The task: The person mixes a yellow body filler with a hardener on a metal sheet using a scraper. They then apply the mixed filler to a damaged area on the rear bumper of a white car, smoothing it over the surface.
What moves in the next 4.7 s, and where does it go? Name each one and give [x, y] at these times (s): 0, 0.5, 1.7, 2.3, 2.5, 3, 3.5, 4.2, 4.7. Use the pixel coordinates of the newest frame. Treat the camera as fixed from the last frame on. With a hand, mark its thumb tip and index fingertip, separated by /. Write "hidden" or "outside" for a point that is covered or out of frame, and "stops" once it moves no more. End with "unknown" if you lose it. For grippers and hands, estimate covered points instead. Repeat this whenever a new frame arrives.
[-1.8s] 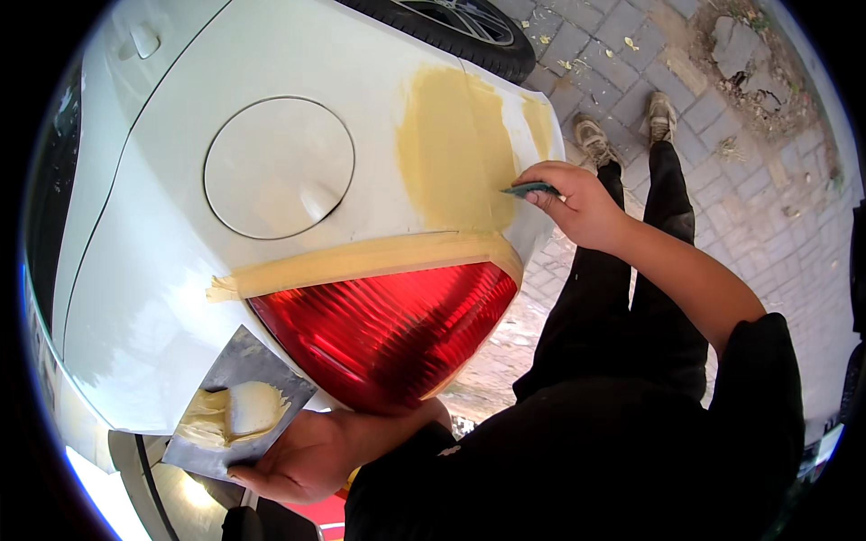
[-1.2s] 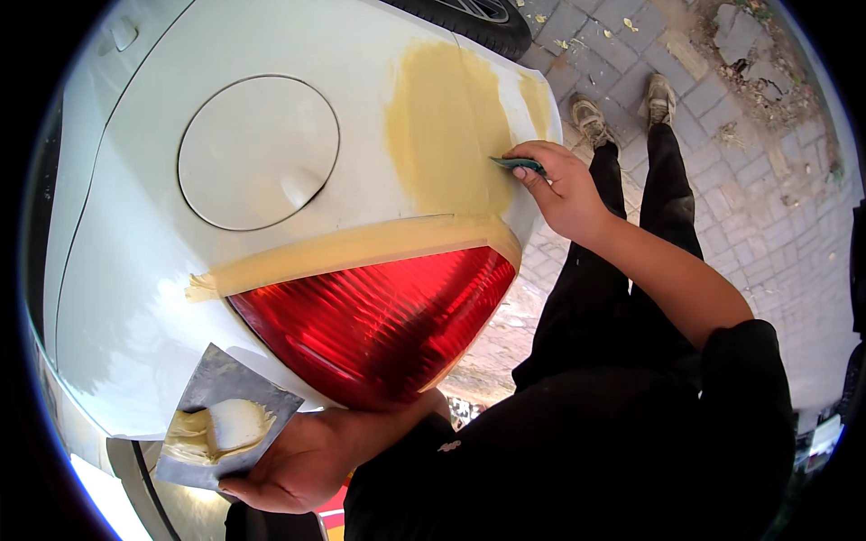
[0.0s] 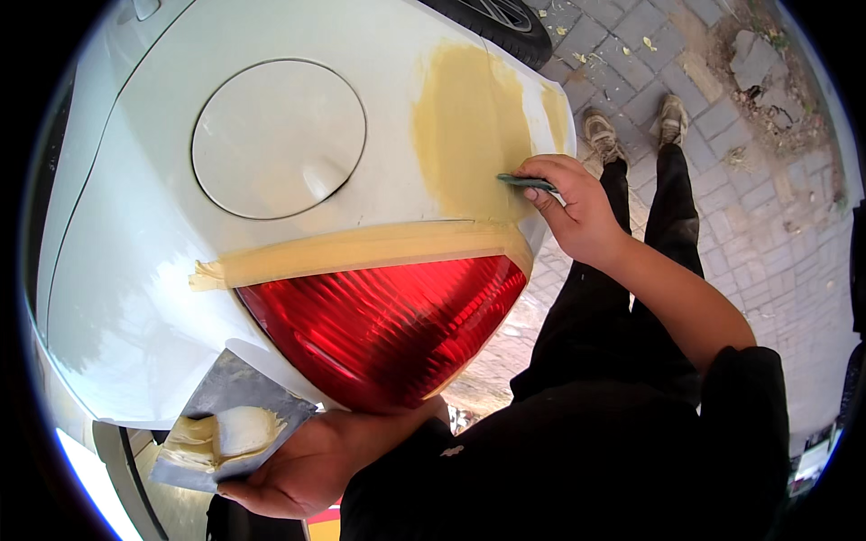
metal sheet with yellow filler: [233, 423] [236, 424] [242, 432] [229, 385] [295, 396] [670, 530] outside outside outside
teal plastic spreader: [526, 183] [515, 44] [473, 33] [655, 137] [684, 164] [734, 505] outside outside outside
left hand: [233, 493]/[193, 468] [242, 509]/[195, 477] [264, 512]/[213, 494] [227, 473]/[193, 440] [245, 472]/[224, 424] outside/[640, 511] outside outside outside
right hand: [531, 192]/[522, 176] [515, 53]/[510, 49] [475, 41]/[473, 39] [669, 122]/[657, 114] [701, 176]/[692, 156] [703, 507]/[752, 507] outside outside outside

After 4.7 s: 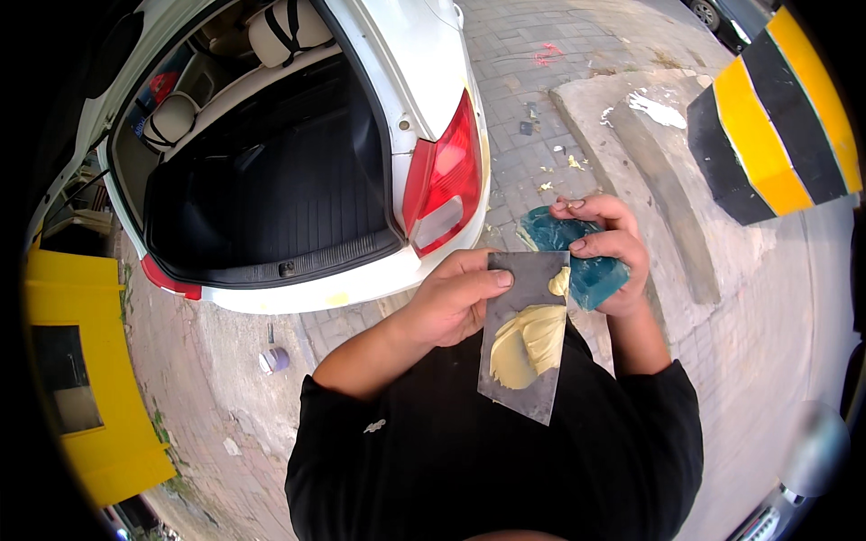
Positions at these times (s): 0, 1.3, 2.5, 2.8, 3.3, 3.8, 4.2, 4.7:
metal sheet with yellow filler: [525, 334] [516, 416] [271, 419] [252, 402] [255, 402] [243, 406] [223, 393] [192, 371]
teal plastic spreader: [575, 254] [496, 307] hidden hidden hidden hidden hidden hidden
clean metal scraper blade: [277, 360] [277, 360] [277, 360] [277, 360] [277, 360] [279, 347] [272, 342] [258, 333]
left hand: [501, 274]/[533, 269] [457, 427]/[468, 386] [277, 437]/[275, 428] [257, 419]/[257, 411] [257, 414]/[259, 408] [244, 419]/[247, 414] [223, 406]/[224, 399] [187, 381]/[188, 370]
right hand: [557, 264]/[574, 250] [506, 320]/[489, 294] [323, 394]/[323, 388] [284, 378]/[290, 373] [279, 352]/[289, 347] [291, 347]/[294, 346] [286, 348]/[291, 345] [267, 332]/[270, 321]

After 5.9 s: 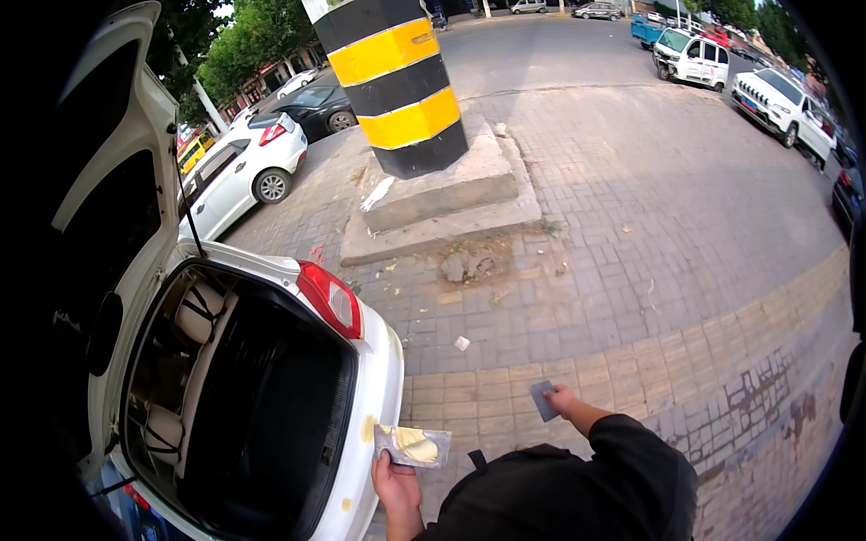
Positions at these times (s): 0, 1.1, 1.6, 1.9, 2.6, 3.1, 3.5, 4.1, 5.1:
metal sheet with yellow filler: [411, 446] [429, 276] [428, 240] [376, 240] [295, 235] [282, 246] [276, 230] stops
clean metal scraper blade: [544, 400] [562, 353] [504, 219] [464, 226] [386, 262] [358, 277] [357, 282] stops
left hand: [384, 453]/[385, 437] [404, 275]/[407, 269] [406, 241]/[408, 237] [361, 243]/[359, 241] [279, 232]/[281, 232] [272, 238]/[275, 239] [276, 231]/[271, 238] stops
right hand: [543, 392]/[546, 392] [556, 355]/[567, 361] [503, 226]/[503, 234] [469, 235]/[467, 237] [388, 266]/[387, 269] [358, 279]/[359, 287] [355, 289]/[357, 292] stops

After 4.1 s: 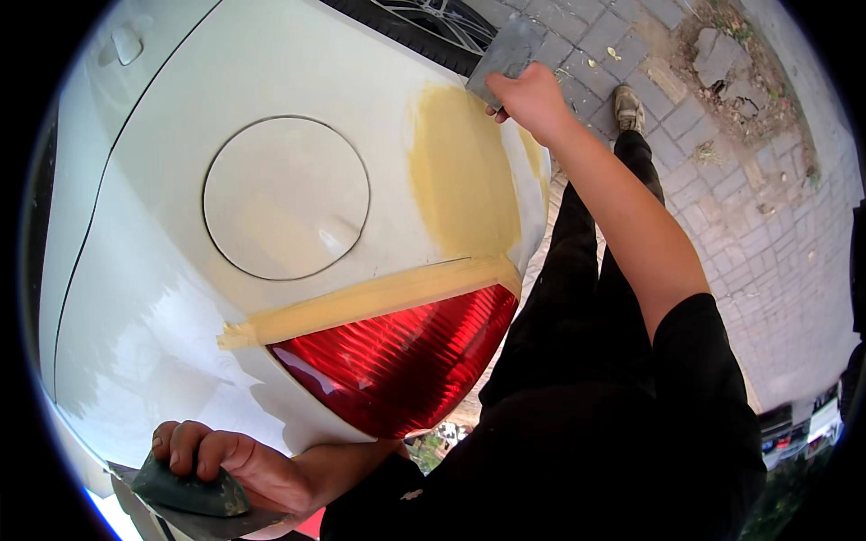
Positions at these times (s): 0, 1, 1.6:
clean metal scraper blade: [505, 62] [513, 94] [525, 139]
right hand: [492, 81]/[495, 101] [493, 115]/[499, 138] [502, 164]/[502, 168]

